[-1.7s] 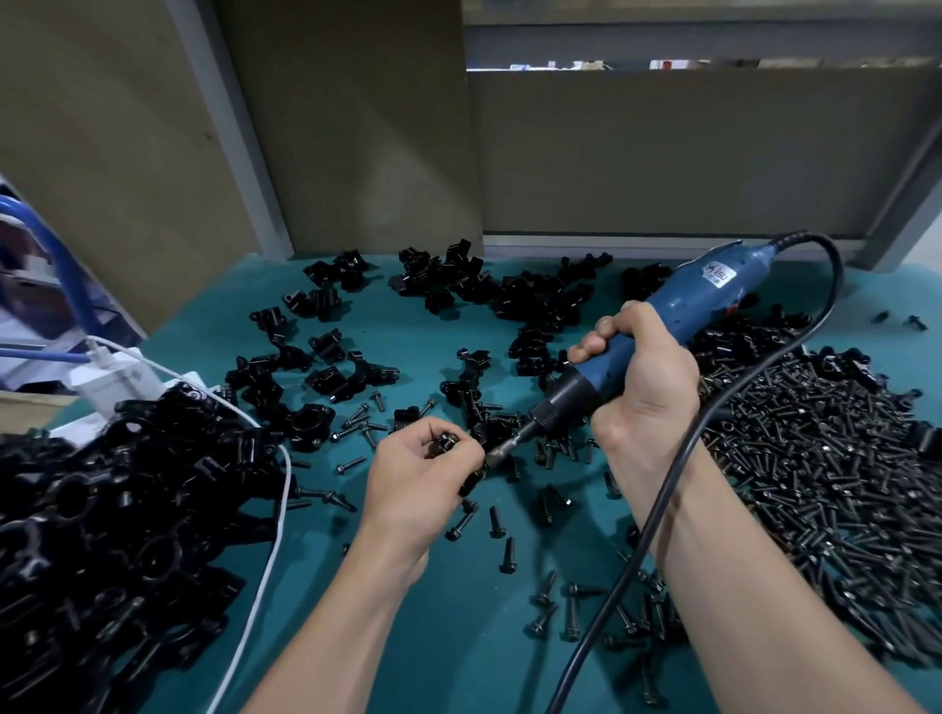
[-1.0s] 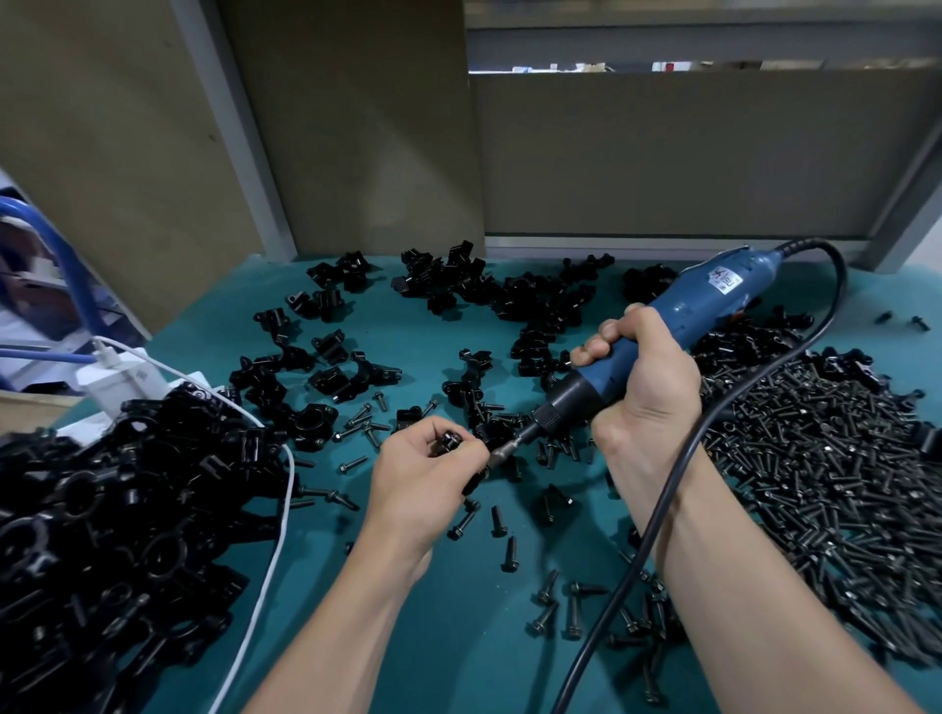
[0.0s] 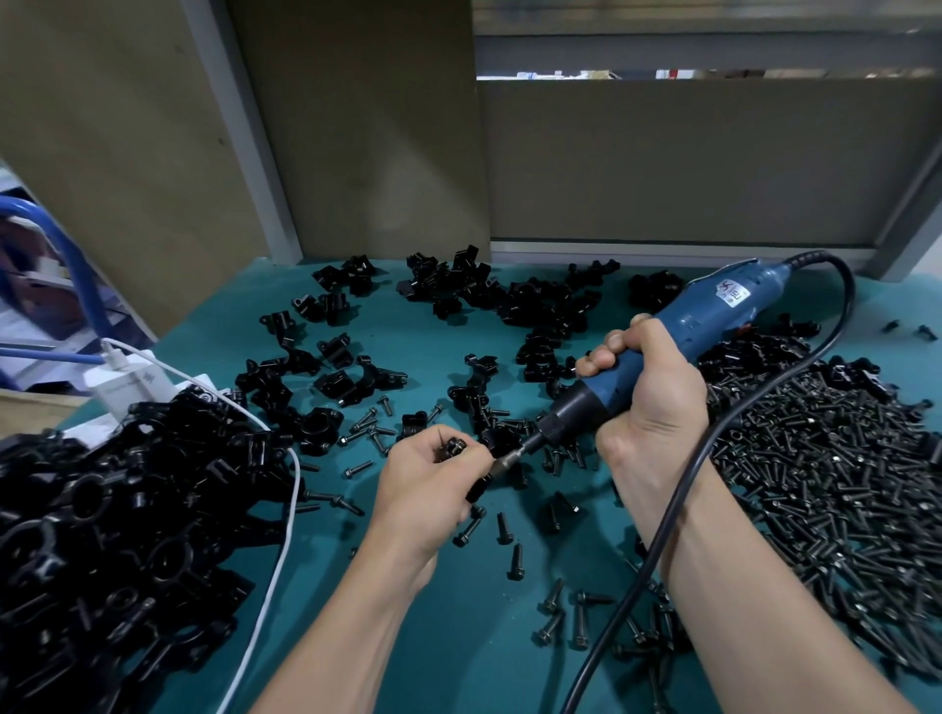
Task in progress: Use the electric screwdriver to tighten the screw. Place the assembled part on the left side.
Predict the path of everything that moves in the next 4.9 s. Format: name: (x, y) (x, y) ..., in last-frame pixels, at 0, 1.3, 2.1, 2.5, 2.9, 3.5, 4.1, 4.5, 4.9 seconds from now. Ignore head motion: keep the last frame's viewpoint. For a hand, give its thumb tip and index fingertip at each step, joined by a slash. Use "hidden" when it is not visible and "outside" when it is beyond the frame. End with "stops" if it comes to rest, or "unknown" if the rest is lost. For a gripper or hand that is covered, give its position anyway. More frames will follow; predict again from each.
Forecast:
blue electric screwdriver: (658, 347) (667, 329) (654, 351) (647, 356) (645, 353) (641, 353) (676, 328) (709, 368) (610, 444)
black plastic clamp with screws: (462, 456) (481, 473) (465, 456) (458, 457) (459, 457) (459, 460) (477, 454) (414, 429) (145, 452)
left hand: (482, 461)/(484, 460) (494, 461)/(502, 450) (502, 475)/(494, 461) (491, 474)/(490, 459) (491, 473)/(493, 458) (493, 481)/(489, 467) (519, 482)/(523, 447) (433, 417)/(441, 406) (178, 424)/(169, 403)
right hand: (608, 335)/(634, 334) (622, 322)/(633, 296) (612, 329)/(635, 315) (600, 334)/(626, 330) (599, 333)/(626, 328) (591, 335)/(616, 325) (630, 312)/(648, 296) (675, 344)/(693, 339) (582, 448)/(635, 460)

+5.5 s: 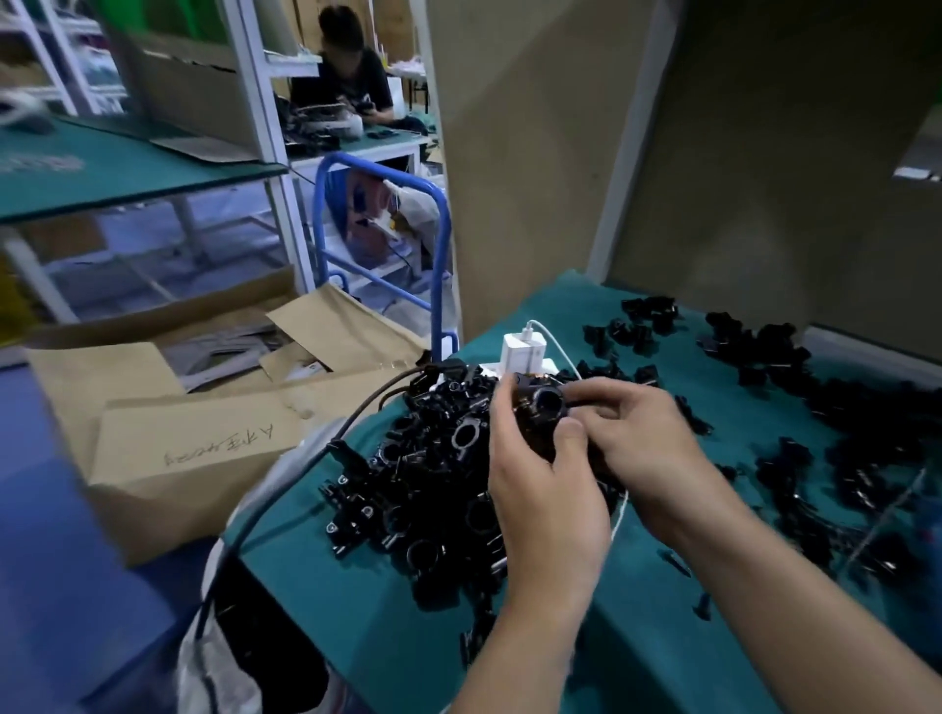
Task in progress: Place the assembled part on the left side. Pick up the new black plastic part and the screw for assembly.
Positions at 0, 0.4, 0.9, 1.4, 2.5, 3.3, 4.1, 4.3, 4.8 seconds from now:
black plastic clamp half: hidden hidden hidden hidden hidden hidden (892, 532) (860, 526) (829, 528)
bunch of loose black plastic parts: (865, 420) (865, 420) (865, 420) (865, 420) (801, 450) (792, 437) (825, 467) stops
left hand: (563, 413)/(518, 362) (560, 444)/(541, 381) (794, 521)/(807, 491) (765, 497)/(778, 468) (780, 431)/(778, 409) (758, 418)/(778, 383) (890, 545)/outside (845, 517)/(903, 520) (818, 518)/(855, 515)
right hand: (568, 417)/(551, 403) (593, 401)/(567, 384) (795, 526)/(798, 484) (882, 561)/(850, 532) (815, 454)/(793, 416) (825, 433)/(793, 405) outside outside outside

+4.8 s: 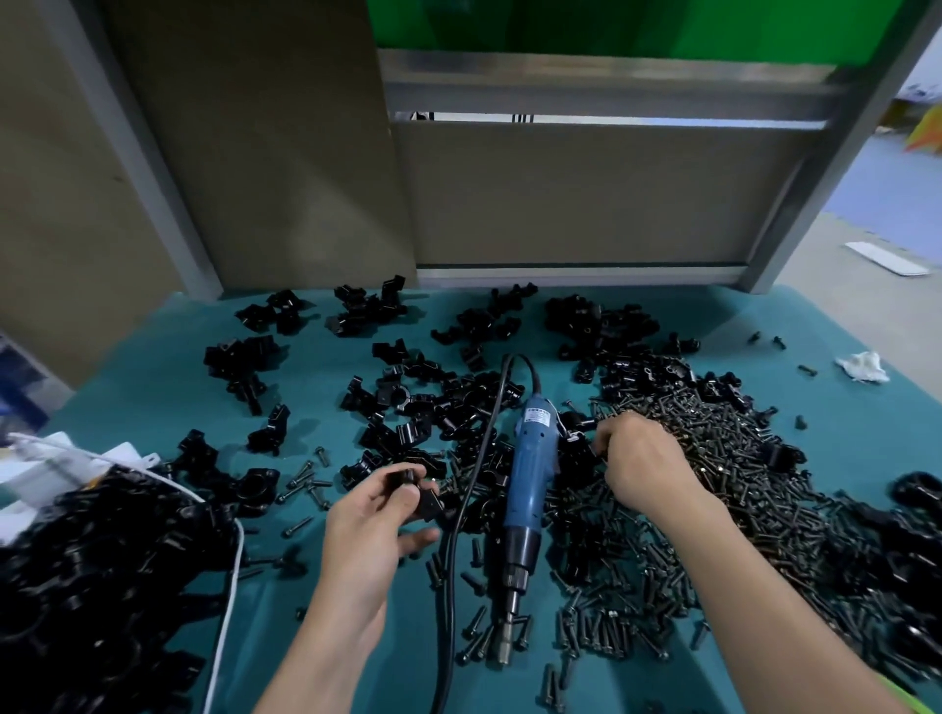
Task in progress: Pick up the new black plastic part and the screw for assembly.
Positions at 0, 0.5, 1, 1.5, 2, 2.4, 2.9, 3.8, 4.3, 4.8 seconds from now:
black plastic clamp half: (415, 493) (481, 514) (463, 530) (466, 537) (455, 512) (458, 515) (441, 518) (419, 523) (441, 540) (444, 544)
black plastic clamp mating half: (596, 442) (526, 475) (482, 526) (477, 522) (469, 503) (472, 514) (459, 523) (433, 528) (455, 533) (459, 537)
dark metal screw: hidden hidden hidden hidden hidden hidden hidden hidden (516, 535) (482, 535)
left hand: (408, 487)/(426, 470) (489, 522)/(515, 520) (469, 576)/(496, 508) (460, 550)/(484, 516) (455, 513)/(470, 497) (461, 515)/(472, 502) (439, 511)/(438, 493) (421, 512)/(423, 498) (471, 543)/(453, 505) (474, 549)/(457, 517)
right hand: (631, 458)/(596, 452) (519, 510)/(522, 451) (481, 541)/(458, 487) (476, 537)/(462, 493) (460, 530)/(449, 454) (453, 568)/(458, 474) (591, 580)/(585, 586) (624, 573)/(605, 587) (509, 539)/(516, 531) (489, 536)/(491, 530)

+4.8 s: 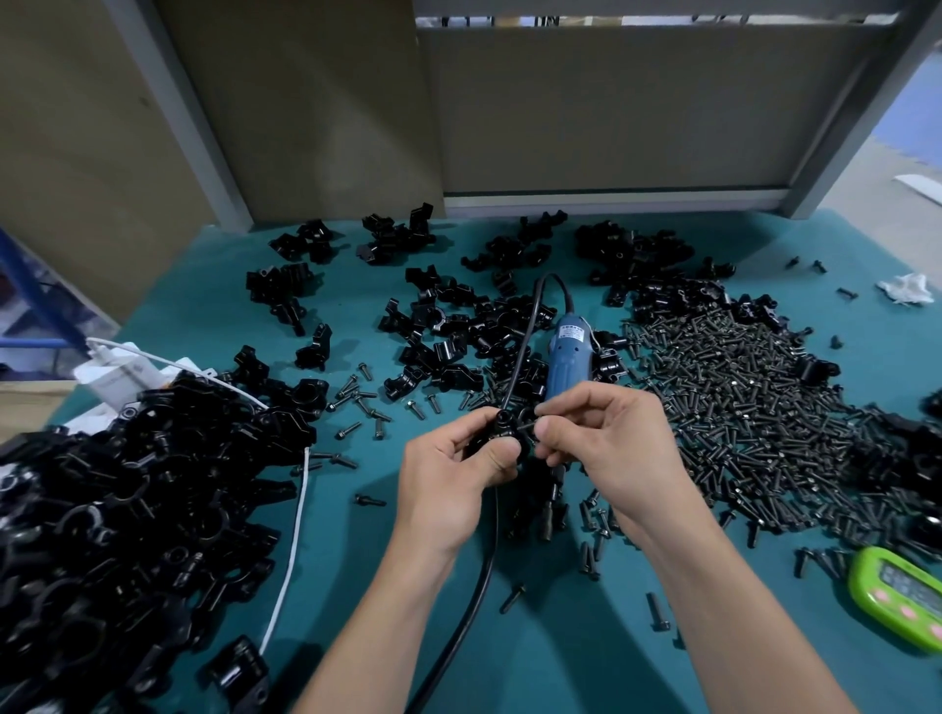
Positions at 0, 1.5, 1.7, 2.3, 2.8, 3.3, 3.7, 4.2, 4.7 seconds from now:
black plastic clamp half: (490, 436) (587, 453) (606, 449) (637, 456) (633, 463) (616, 454) (560, 434) (541, 423) (518, 422)
black plastic clamp mating half: (503, 430) (606, 448) (624, 444) (656, 453) (652, 458) (635, 450) (569, 423) (554, 418) (530, 418)
dark metal screw: (527, 425) (623, 451) (642, 443) (673, 453) (673, 456) (650, 441) hidden hidden hidden
left hand: (517, 442)/(503, 411) (616, 465)/(622, 429) (637, 458)/(630, 419) (668, 465)/(668, 431) (664, 476)/(664, 440) (640, 462)/(646, 426) (562, 407)/(572, 413) (569, 441)/(565, 421) (545, 443)/(541, 415)
right hand: (533, 427)/(536, 419) (626, 440)/(649, 486) (645, 444)/(653, 469) (683, 450)/(686, 485) (684, 450)/(690, 492) (661, 429)/(666, 487) (682, 494)/(656, 468) (694, 481)/(657, 472) (714, 484)/(686, 484)

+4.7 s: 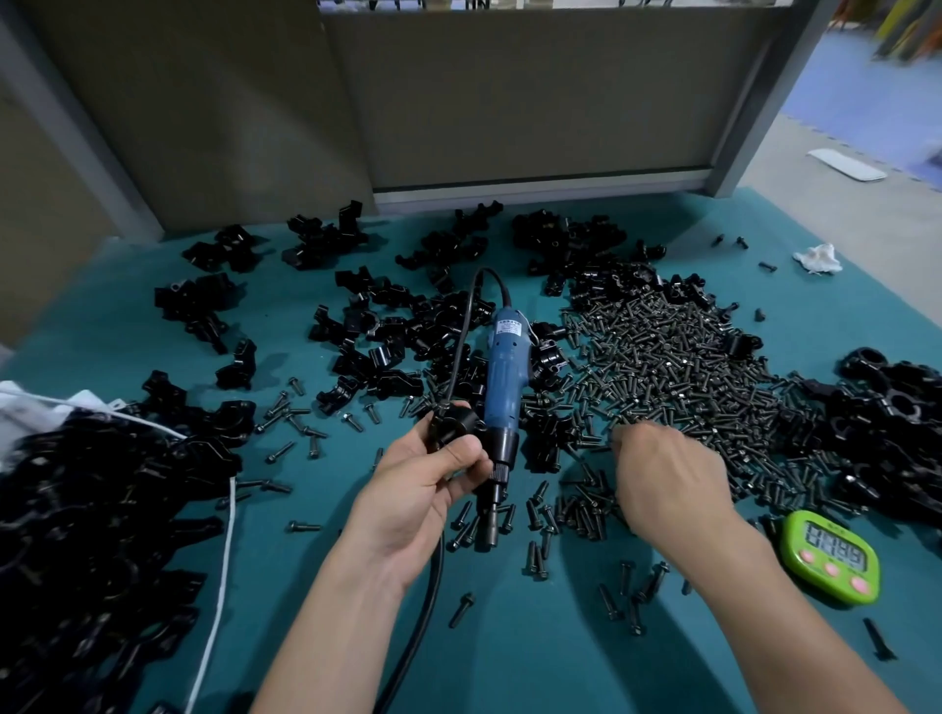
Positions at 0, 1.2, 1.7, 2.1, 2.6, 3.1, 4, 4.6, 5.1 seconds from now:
black plastic clamp half: (453, 428) (470, 438) (463, 440) (457, 440) (429, 379) (409, 373) (397, 370) (401, 368) (392, 369)
black plastic clamp mating half: (465, 423) (484, 438) (479, 440) (473, 439) (444, 378) (423, 371) (411, 368) (415, 369) (405, 371)
dark metal screw: hidden (536, 420) (505, 437) (494, 430) (463, 373) (440, 362) (430, 351) (435, 340) (428, 353)
left hand: (480, 449)/(478, 418) (498, 462)/(498, 426) (496, 465)/(496, 425) (489, 464)/(491, 423) (462, 399)/(456, 359) (438, 388)/(429, 353) (431, 381)/(420, 346) (428, 394)/(420, 348) (421, 398)/(424, 360)
right hand: (653, 467)/(628, 470) (546, 438)/(536, 423) (515, 440)/(514, 442) (502, 419)/(510, 435) (475, 370)/(473, 372) (444, 359)/(448, 365) (444, 350)/(438, 351) (439, 338)/(439, 329) (432, 350)/(435, 346)

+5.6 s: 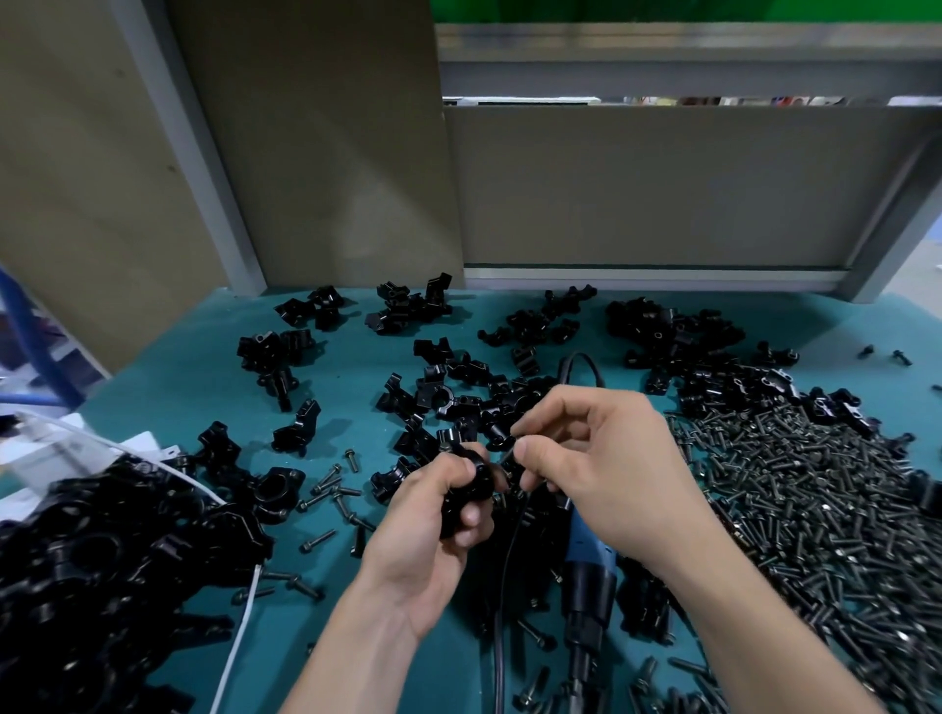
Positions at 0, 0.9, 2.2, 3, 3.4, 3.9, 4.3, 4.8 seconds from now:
black plastic clamp half: (464, 478) (472, 472) (474, 468) (440, 461) (448, 462) (455, 464) stops
black plastic clamp mating half: (477, 483) (486, 473) (488, 464) (455, 459) (463, 460) (469, 460) (474, 462) (476, 464)
left hand: (480, 469)/(489, 460) (506, 494)/(512, 475) (513, 476)/(518, 469) (468, 460)/(467, 456) (479, 463)/(480, 463) (488, 469)/(489, 463) (502, 474)/(497, 466) (502, 475)/(497, 467)
right hand: (516, 446)/(519, 441) (510, 462)/(520, 471) (513, 446)/(532, 472) (695, 527)/(692, 501) (721, 522)/(684, 524) (677, 538)/(679, 524) (675, 542)/(666, 533) (676, 479)/(676, 493)

